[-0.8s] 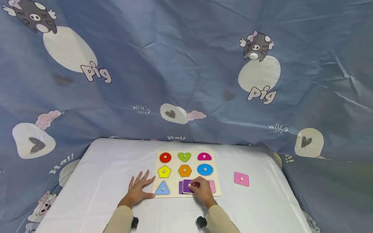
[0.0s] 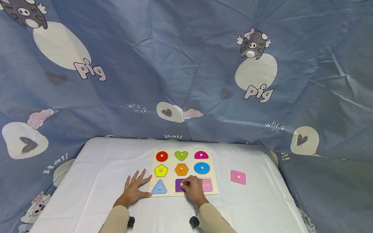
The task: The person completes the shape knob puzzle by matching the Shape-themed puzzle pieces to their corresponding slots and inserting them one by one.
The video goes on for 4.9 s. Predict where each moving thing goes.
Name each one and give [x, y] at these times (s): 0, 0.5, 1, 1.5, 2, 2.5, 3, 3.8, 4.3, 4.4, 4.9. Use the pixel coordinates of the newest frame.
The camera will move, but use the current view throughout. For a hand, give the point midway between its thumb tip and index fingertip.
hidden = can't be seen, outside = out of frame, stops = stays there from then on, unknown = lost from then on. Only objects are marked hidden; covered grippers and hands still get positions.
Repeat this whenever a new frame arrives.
pink rectangle puzzle piece: [238, 177] [238, 177] [238, 177] [238, 177] [238, 177] [236, 179] [223, 179] [204, 184] [204, 184] [203, 185] hidden
right hand: [177, 185] [180, 183] [207, 175] [233, 177] [234, 177] [234, 178] [220, 179] [201, 183] stops

